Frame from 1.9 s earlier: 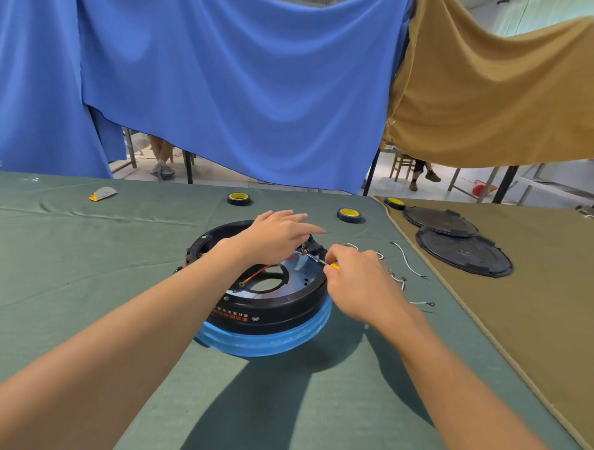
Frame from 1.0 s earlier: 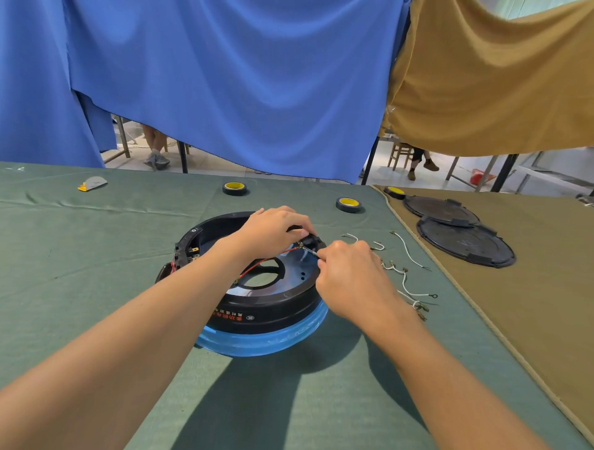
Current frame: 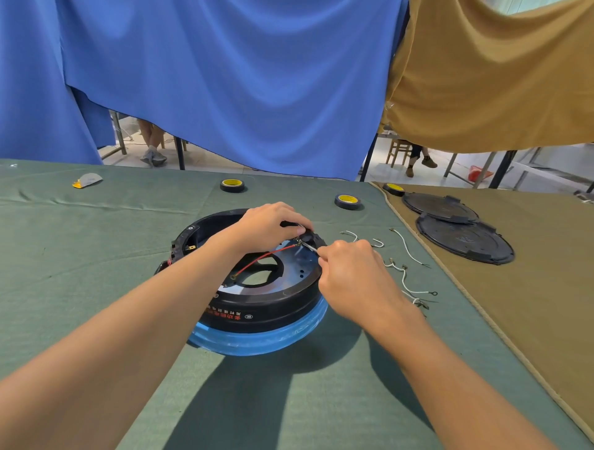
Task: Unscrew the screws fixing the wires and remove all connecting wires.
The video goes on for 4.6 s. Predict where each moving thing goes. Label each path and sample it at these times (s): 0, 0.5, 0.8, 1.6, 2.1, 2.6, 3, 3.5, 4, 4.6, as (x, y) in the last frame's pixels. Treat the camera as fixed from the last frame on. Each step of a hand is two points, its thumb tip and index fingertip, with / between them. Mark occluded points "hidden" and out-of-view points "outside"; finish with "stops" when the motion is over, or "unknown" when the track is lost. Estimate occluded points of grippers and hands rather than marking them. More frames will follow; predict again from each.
yellow-handled screwdriver: (316, 251) (324, 246) (321, 250) (318, 251) (322, 249) (325, 250) (342, 248) (351, 258) (357, 260) (415, 221)
red wire with ring terminal: (264, 255) (264, 255) (264, 255) (264, 255) (264, 255) (264, 255) (264, 255) (283, 271) (298, 263) (357, 222)
left hand: (302, 225)/(313, 229) (301, 225)/(314, 228) (301, 225)/(314, 227) (301, 226)/(314, 228) (302, 226)/(313, 228) (301, 226)/(313, 228) (299, 226)/(311, 223) (298, 251)/(281, 254) (284, 255)/(277, 254) (334, 204)/(329, 218)
right hand: (324, 257)/(331, 269) (338, 242)/(335, 248) (334, 256)/(343, 274) (333, 259)/(341, 275) (336, 252)/(347, 269) (340, 251)/(339, 271) (342, 244)/(330, 249) (351, 257)/(348, 247) (357, 259)/(352, 250) (410, 226)/(402, 227)

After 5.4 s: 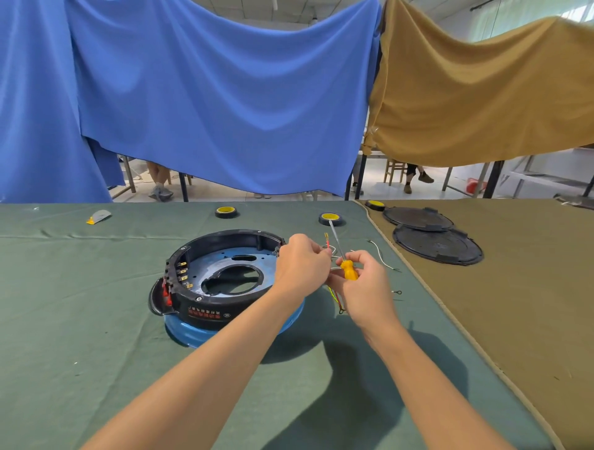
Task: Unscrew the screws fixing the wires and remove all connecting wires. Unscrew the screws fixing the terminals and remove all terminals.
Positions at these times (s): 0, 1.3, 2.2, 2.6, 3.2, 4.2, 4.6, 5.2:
round black and blue appliance base: (229, 288) (194, 282) (184, 270) stops
yellow-handled screwdriver: (344, 261) (315, 284) (281, 276) (261, 282) (258, 284) (260, 281) (262, 281) (258, 291)
red wire with ring terminal: (327, 243) (289, 287) (282, 293) (278, 297) stops
left hand: (327, 246)/(328, 265) (261, 274)/(250, 270) (249, 260)/(229, 265) (233, 278)/(212, 281) (234, 269)/(213, 282) (232, 268)/(213, 282) (232, 258)/(216, 268) (228, 264)/(221, 267)
right hand: (317, 271)/(336, 259) (321, 293)/(322, 297) (278, 272)/(275, 275) (263, 283)/(261, 287) (257, 288)/(255, 289) (258, 293)/(265, 274) (260, 286)/(268, 276) (264, 292)/(262, 294)

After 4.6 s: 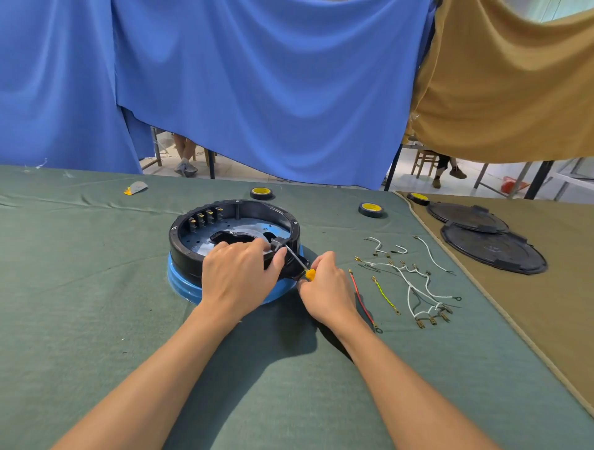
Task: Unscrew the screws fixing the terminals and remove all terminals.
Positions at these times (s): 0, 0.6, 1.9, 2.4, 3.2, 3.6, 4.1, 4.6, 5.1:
yellow-handled screwdriver: (307, 271) (307, 283) (300, 283) (298, 284) (305, 265) (308, 264) (302, 255) (311, 242) (386, 246)
small black power socket: (278, 245) (278, 245) (278, 245) (278, 245) (278, 245) (284, 245) (279, 240) (277, 224) (352, 254)
left hand: (281, 245)/(262, 253) (275, 250)/(268, 253) (278, 267)/(261, 266) (277, 263)/(256, 271) (282, 263)/(258, 276) (282, 262)/(260, 275) (286, 244)/(265, 254) (281, 226)/(275, 235) (344, 270)/(323, 274)
right hand: (304, 277)/(314, 267) (313, 284)/(311, 287) (292, 297)/(299, 268) (298, 301)/(296, 259) (308, 264)/(312, 290) (310, 264)/(313, 287) (302, 254)/(303, 277) (315, 242)/(315, 262) (352, 245)/(359, 257)

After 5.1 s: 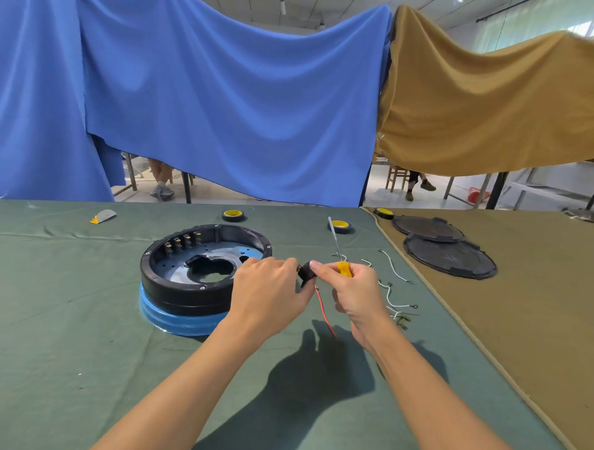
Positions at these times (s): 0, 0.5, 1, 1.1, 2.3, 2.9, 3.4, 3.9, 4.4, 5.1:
round black and blue appliance base: (206, 279) (208, 277) (208, 269) (208, 268) (206, 275) (217, 278) (212, 277) (219, 274) stops
yellow-handled screwdriver: (342, 262) (359, 255) (316, 240) (316, 244) (266, 265) (274, 262) (275, 264) (283, 251) (267, 265) (272, 258)
small black power socket: (307, 272) (336, 268) (302, 255) (304, 261) (298, 261) stops
left hand: (306, 287)/(285, 292) (285, 271)/(266, 268) (272, 265)/(257, 265) (271, 264)/(256, 266) (214, 265)/(203, 281) (212, 257)/(211, 262) (232, 288)/(224, 290) (213, 269)/(209, 266) (212, 282)/(187, 275) (215, 284)/(212, 269)
right hand: (311, 262)/(318, 274) (338, 256)/(365, 274) (302, 243)/(316, 251) (304, 247)/(317, 255) (250, 263)/(267, 283) (258, 269)/(272, 282) (253, 263)/(271, 281) (267, 256)/(280, 264) (250, 261)/(261, 273) (253, 260)/(263, 268)

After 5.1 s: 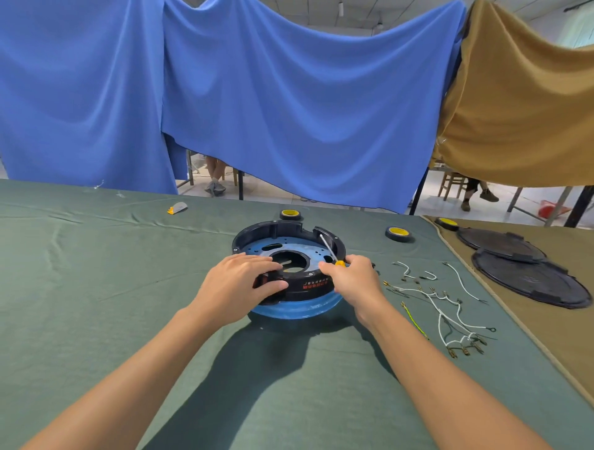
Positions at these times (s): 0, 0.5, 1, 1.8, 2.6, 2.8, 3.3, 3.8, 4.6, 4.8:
round black and blue appliance base: (289, 269) (287, 274) (298, 289) (304, 294) (307, 304) stops
yellow-handled screwdriver: (338, 261) (329, 270) (361, 255) (322, 296) (291, 271) (288, 271) (278, 267) (287, 274) (275, 271) (275, 272)
left hand: (285, 280)/(280, 265) (253, 264)/(241, 271) (253, 264)/(263, 258) (242, 250)/(245, 275) (247, 261)/(262, 255) (246, 260)/(262, 255) (246, 259)/(258, 250) stops
right hand: (319, 261)/(327, 269) (320, 268)/(329, 276) (340, 257)/(349, 263) (305, 292)/(335, 308) (284, 266)/(280, 273) (284, 267)/(286, 281) (283, 268)/(293, 288) (287, 269)/(295, 293) (276, 269)/(291, 290) (275, 270)/(290, 292)

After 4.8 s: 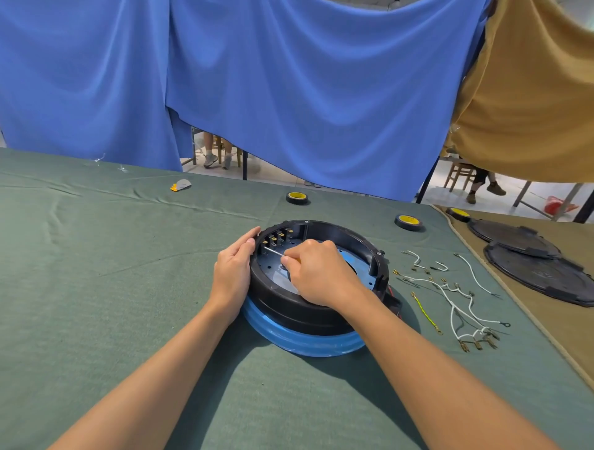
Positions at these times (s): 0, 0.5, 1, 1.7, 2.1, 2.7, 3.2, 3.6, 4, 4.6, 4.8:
round black and blue appliance base: (316, 287) (315, 287) (317, 287) (316, 287) (316, 287) (317, 288) (316, 286) (304, 276) (299, 272) (303, 263) (308, 258)
yellow-handled screwdriver: (284, 255) (285, 258) (281, 259) (285, 252) (292, 252) (282, 255) (315, 251) (347, 251) (370, 255) (354, 258) (366, 247)
left hand: (253, 242)/(266, 229) (252, 242)/(267, 231) (253, 243)/(268, 230) (251, 241)/(254, 225) (252, 241)/(259, 232) (254, 240)/(264, 236) (247, 241)/(246, 229) (244, 253)/(240, 226) (242, 244)/(238, 231) (267, 236)/(266, 220) (270, 239)/(278, 234)
right hand: (284, 253)/(299, 276) (289, 256)/(302, 278) (282, 259)/(298, 276) (289, 250)/(299, 276) (298, 250)/(303, 274) (286, 253)/(299, 274) (303, 251)/(316, 260) (342, 251)/(348, 252) (347, 261)/(360, 260) (342, 254)/(352, 257) (361, 246)/(360, 249)

